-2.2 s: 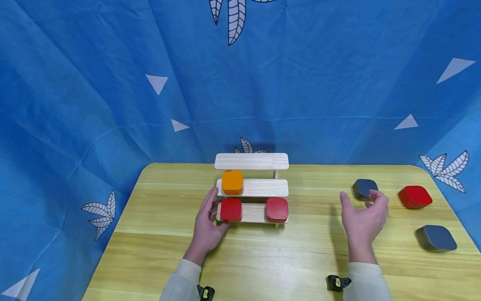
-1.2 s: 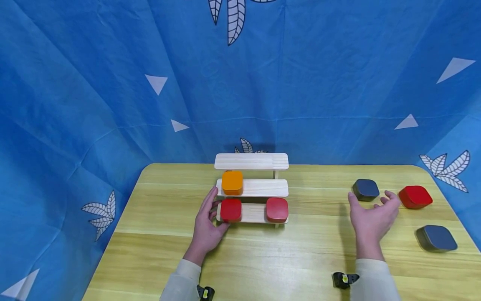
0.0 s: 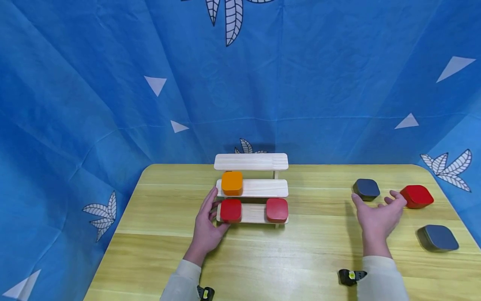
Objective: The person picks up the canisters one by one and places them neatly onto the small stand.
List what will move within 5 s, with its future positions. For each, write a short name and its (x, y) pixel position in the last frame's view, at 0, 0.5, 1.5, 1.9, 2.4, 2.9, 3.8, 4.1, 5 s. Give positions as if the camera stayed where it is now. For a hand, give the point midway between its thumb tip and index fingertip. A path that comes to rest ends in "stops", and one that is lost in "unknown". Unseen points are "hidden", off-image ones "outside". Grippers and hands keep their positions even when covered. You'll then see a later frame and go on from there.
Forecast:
dark gray square canister: (367, 190) (367, 190) (366, 189) (366, 188) (366, 189) (365, 188) (364, 186) (362, 185) (361, 180)
right hand: (372, 190) (373, 190) (371, 185) (371, 185) (371, 184) (370, 184) (368, 182) (367, 180) (367, 176)

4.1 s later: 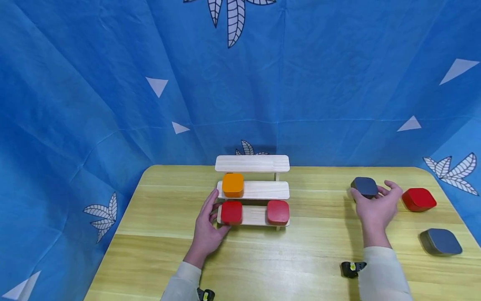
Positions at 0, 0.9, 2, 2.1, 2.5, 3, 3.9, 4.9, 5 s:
dark gray square canister: (365, 187) (364, 183) (352, 178) (352, 178) (349, 176) (344, 176) (327, 179) (307, 181) (305, 181)
right hand: (369, 183) (369, 178) (358, 174) (357, 173) (353, 172) (348, 172) (331, 175) (312, 176) (310, 177)

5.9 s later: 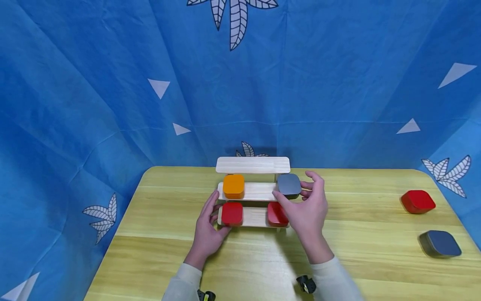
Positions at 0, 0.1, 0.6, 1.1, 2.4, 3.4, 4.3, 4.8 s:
dark gray square canister: (289, 186) (287, 186) (282, 187) stops
right hand: (291, 181) (290, 181) (284, 182) (281, 182) (279, 184) (288, 181) (299, 181) (303, 183)

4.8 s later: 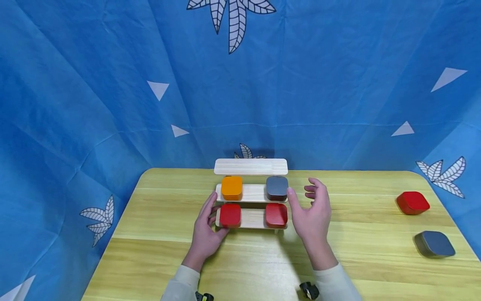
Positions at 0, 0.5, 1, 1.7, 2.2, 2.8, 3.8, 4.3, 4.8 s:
right hand: (300, 184) (302, 186) (307, 189) (315, 191) (320, 193) (326, 194) (333, 197) (338, 198) (342, 200)

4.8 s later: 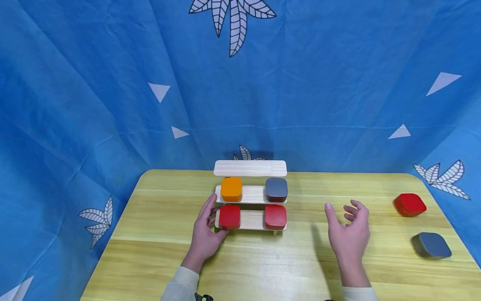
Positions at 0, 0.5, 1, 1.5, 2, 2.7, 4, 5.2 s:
right hand: (340, 201) (347, 205) (356, 208) (364, 212) (374, 216) (389, 220) (424, 229) (437, 237)

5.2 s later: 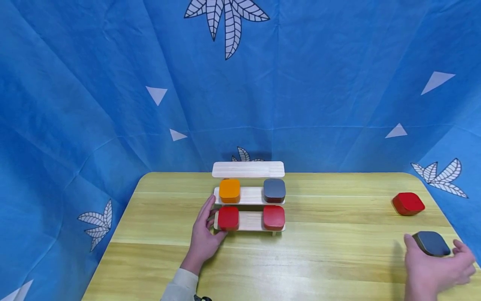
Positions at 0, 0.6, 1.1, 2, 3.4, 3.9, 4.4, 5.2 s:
dark gray square canister: (431, 244) (431, 244) (431, 243) (430, 240) (412, 222) (408, 217) (402, 211) (381, 205)
right hand: (435, 236) (437, 236) (437, 238) (437, 234) (422, 215) (417, 210) (408, 205) (386, 199)

